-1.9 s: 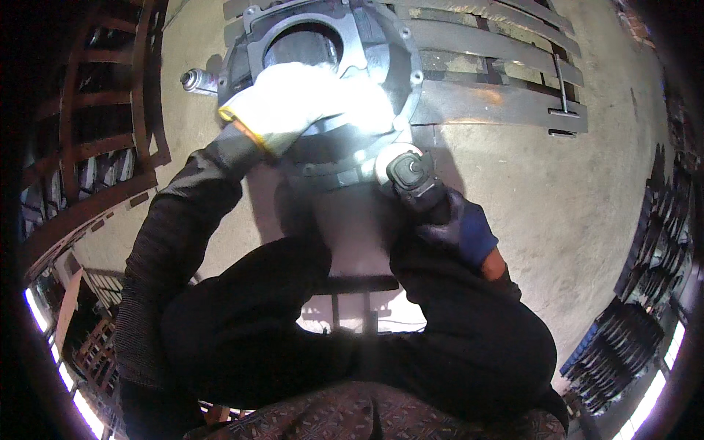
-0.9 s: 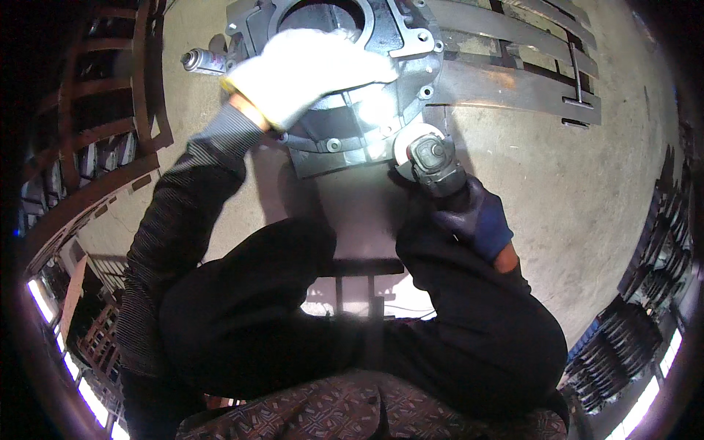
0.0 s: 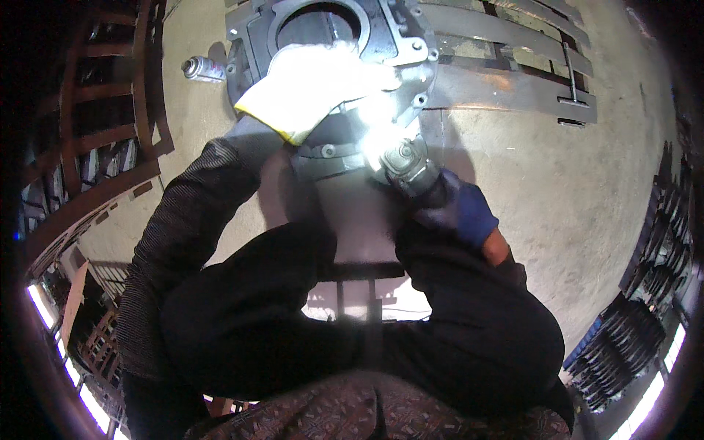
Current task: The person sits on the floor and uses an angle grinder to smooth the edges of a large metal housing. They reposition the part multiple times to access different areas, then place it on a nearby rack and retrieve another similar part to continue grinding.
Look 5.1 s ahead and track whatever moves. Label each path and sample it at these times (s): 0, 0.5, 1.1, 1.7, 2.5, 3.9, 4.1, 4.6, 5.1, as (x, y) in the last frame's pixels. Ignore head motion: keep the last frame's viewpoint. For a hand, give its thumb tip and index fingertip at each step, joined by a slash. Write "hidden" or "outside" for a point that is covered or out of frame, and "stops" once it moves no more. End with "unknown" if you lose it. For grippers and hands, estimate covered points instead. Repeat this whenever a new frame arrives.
angle grinder: (410, 166) (422, 172) (408, 172) (423, 178) (415, 171) stops
left hand: (362, 91)/(368, 69) (344, 86)/(361, 68) (355, 77)/(348, 53) (371, 83)/(368, 59) (364, 90)/(368, 68) (368, 87)/(369, 65) (371, 85)/(373, 66) (373, 82)/(390, 71) (380, 86)/(390, 70)
right hand: (418, 212)/(430, 168) (429, 221)/(442, 174) (416, 219)/(430, 172) (427, 225)/(444, 176) (417, 210)/(433, 170) (423, 209)/(444, 173) (418, 205)/(439, 170) (423, 206)/(444, 175) (420, 202)/(441, 170)

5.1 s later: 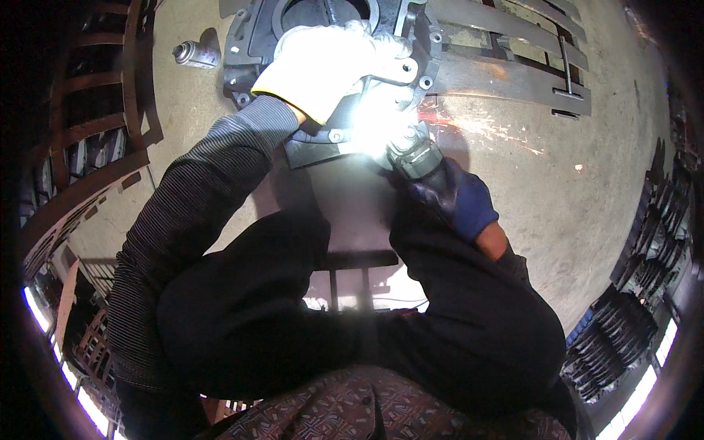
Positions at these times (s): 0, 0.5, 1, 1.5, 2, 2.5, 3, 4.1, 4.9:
left hand: (378, 69)/(388, 54) (368, 65)/(378, 46) (372, 60)/(361, 38) (366, 63)/(365, 45) (357, 63)/(365, 46) (368, 66)/(386, 45) (376, 74)/(373, 49) (365, 61)/(352, 43) (363, 62)/(360, 42)

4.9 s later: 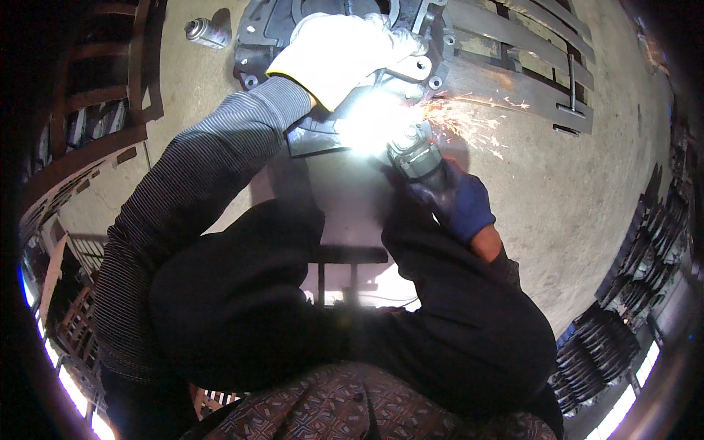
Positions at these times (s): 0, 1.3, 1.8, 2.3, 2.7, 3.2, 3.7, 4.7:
right hand: (411, 188)/(435, 156) (417, 194)/(440, 162) (415, 187)/(436, 162) (419, 198)/(441, 164) (411, 188)/(435, 157) (418, 196)/(440, 162) (415, 188)/(438, 161) (418, 202)/(441, 167)

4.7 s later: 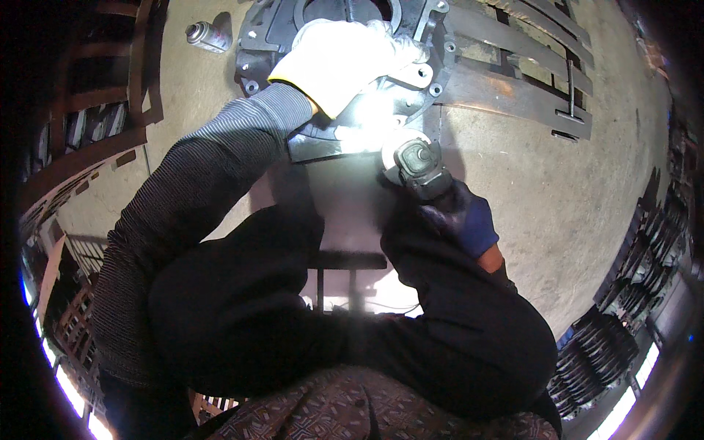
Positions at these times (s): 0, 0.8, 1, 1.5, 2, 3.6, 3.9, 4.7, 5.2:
left hand: (383, 65)/(379, 44) (382, 60)/(383, 41) (386, 70)/(380, 43) (385, 66)/(377, 38) (385, 70)/(383, 43) (391, 71)/(396, 50) (387, 69)/(384, 47) (385, 70)/(390, 52) (382, 62)/(381, 45)
right hand: (418, 209)/(440, 174) (414, 202)/(435, 171) (412, 201)/(435, 162) (414, 200)/(438, 166) (414, 203)/(437, 170) (416, 201)/(437, 166) (412, 193)/(435, 164) stops

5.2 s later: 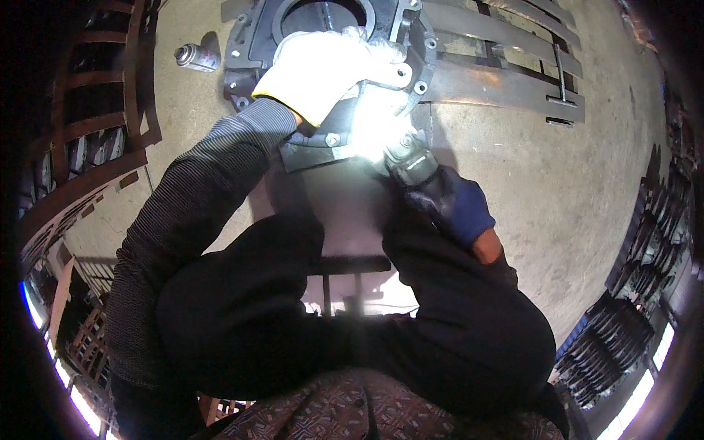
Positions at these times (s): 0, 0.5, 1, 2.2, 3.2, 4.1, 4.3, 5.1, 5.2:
right hand: (410, 194)/(429, 169) (407, 192)/(426, 165) (414, 204)/(432, 165) (409, 195)/(428, 164) (423, 201)/(439, 179) (414, 194)/(429, 171) stops

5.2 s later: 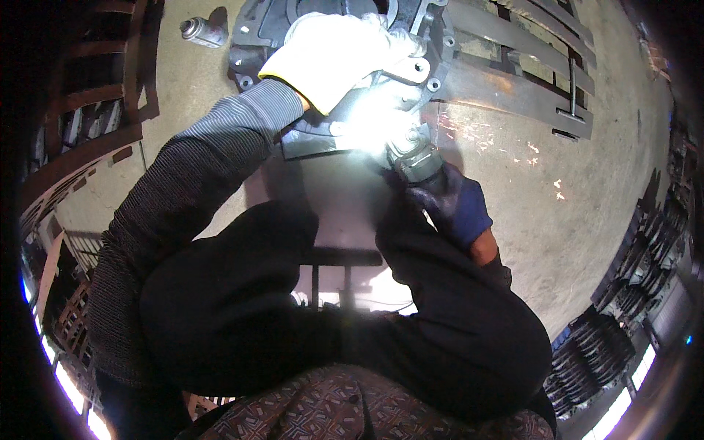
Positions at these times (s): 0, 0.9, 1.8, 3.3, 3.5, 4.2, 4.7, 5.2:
angle grinder: (416, 157) (420, 161) (417, 166) (409, 156) (413, 164) (426, 168) stops
large round gray metal housing: (341, 40) (340, 39) (347, 36) (345, 37) (346, 36) (348, 32) (344, 25) (352, 27)
left hand: (373, 59)/(371, 36) (378, 58)/(371, 38) (367, 56)/(396, 36) (369, 58)/(370, 34) unknown
right hand: (411, 193)/(434, 162) (416, 202)/(437, 172) (414, 209)/(437, 173) (406, 196)/(429, 160) (410, 204)/(433, 168) (422, 209)/(442, 182) stops

